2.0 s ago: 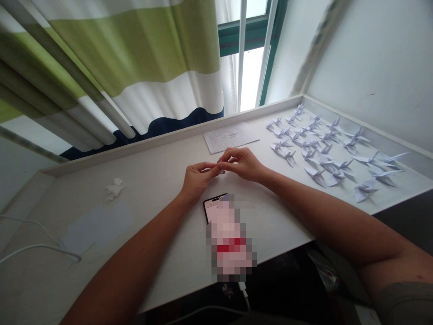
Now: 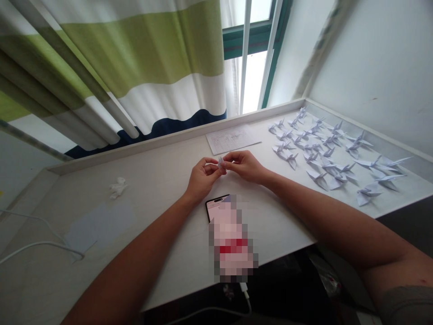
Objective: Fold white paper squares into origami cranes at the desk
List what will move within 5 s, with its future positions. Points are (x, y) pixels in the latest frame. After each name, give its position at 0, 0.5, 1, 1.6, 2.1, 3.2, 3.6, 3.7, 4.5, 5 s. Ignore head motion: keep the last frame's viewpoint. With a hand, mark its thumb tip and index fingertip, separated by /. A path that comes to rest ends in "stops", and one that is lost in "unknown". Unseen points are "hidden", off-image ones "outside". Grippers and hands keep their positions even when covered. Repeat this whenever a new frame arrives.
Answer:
left hand: (229, 168)/(219, 165) (229, 169)/(226, 175) (222, 161)/(226, 162) (222, 162)/(222, 160) (222, 161)/(223, 159) (223, 163)/(218, 164) (224, 164)/(220, 167) (224, 164)/(219, 167) (224, 163)/(219, 165) (222, 162)/(219, 164)
right hand: (219, 164)/(221, 167) (219, 164)/(224, 168) (220, 161)/(223, 161) (218, 165)/(221, 161) (218, 165)/(223, 164) (220, 163)/(222, 155) (219, 165)/(221, 158) (218, 165)/(221, 159) (222, 161)/(216, 154) (220, 163)/(220, 165)

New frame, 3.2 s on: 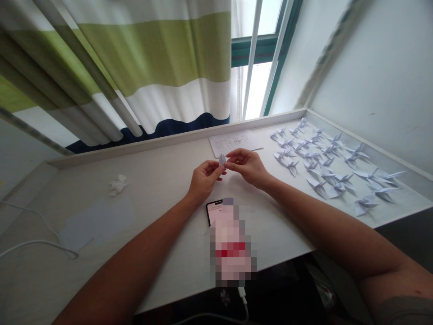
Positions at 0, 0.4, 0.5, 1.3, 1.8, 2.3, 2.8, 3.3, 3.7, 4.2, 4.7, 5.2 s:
small white folded paper crane: (222, 162) (222, 163) (221, 165) (223, 163) (220, 163) (221, 162) (218, 163) (222, 163) (222, 163) (229, 168) (230, 169) (222, 163)
left hand: (226, 166)/(221, 167) (227, 167)/(223, 170) (227, 167)/(222, 170) (227, 166)/(222, 168) (226, 165)/(222, 167) (226, 166)/(222, 168) (223, 164)/(221, 165) (225, 164)/(223, 168) (226, 165)/(223, 168) (229, 173)/(230, 173) (230, 171)/(229, 166) (226, 166)/(221, 166)
right hand: (223, 166)/(226, 159) (222, 168)/(224, 161) (221, 168)/(224, 162) (225, 164)/(220, 157) (223, 166)/(223, 168) (223, 167)/(220, 163) (221, 170)/(220, 173) (220, 169)/(228, 167) (221, 169)/(224, 154) (230, 160)/(233, 166) (226, 164)/(230, 169) (224, 167)/(222, 164)

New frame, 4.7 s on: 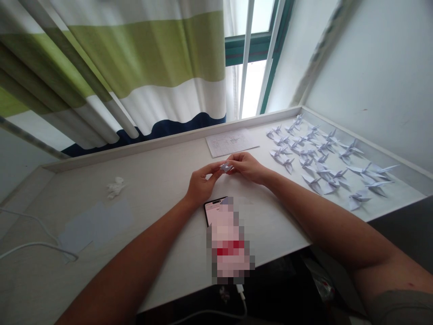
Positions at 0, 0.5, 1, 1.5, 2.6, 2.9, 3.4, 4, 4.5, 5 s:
small white folded paper crane: (226, 168) (218, 162) (220, 164) (219, 170) (218, 168) (217, 167) (221, 168) stops
left hand: (226, 170)/(225, 165) (222, 165)/(218, 165) (221, 166)/(218, 166) (221, 164)/(216, 165) (217, 161)/(215, 164) (214, 162)/(216, 164) (220, 167)/(220, 163) (218, 168)/(215, 167) (218, 165)/(216, 166) (218, 164)/(216, 164)
right hand: (222, 163)/(227, 168) (220, 167)/(219, 164) (219, 166)/(223, 171) (217, 171)/(223, 174) (215, 173)/(224, 175) (216, 172)/(222, 176) (222, 173)/(225, 177) (220, 172)/(225, 176) (220, 167)/(224, 172) (219, 169)/(225, 174)

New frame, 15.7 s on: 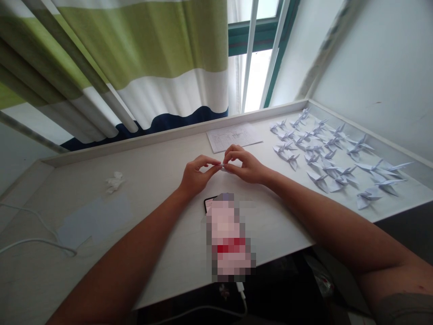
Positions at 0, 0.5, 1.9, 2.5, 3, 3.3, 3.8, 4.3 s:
small white folded paper crane: (223, 167) (222, 167) (221, 165) (221, 165) (221, 166) (220, 161) (220, 166) (221, 154)
left hand: (223, 167)/(221, 165) (220, 165)/(220, 168) (220, 165)/(219, 165) (221, 165)/(220, 156) (221, 165)/(220, 158) (215, 161)/(217, 157) (220, 164)/(219, 167) (210, 154)/(213, 158)
right hand: (223, 167)/(224, 168) (223, 166)/(225, 167) (223, 164)/(225, 166) (222, 164)/(225, 167) (221, 165)/(224, 168) (221, 163)/(225, 164) (219, 166)/(223, 167) (224, 154)/(226, 156)

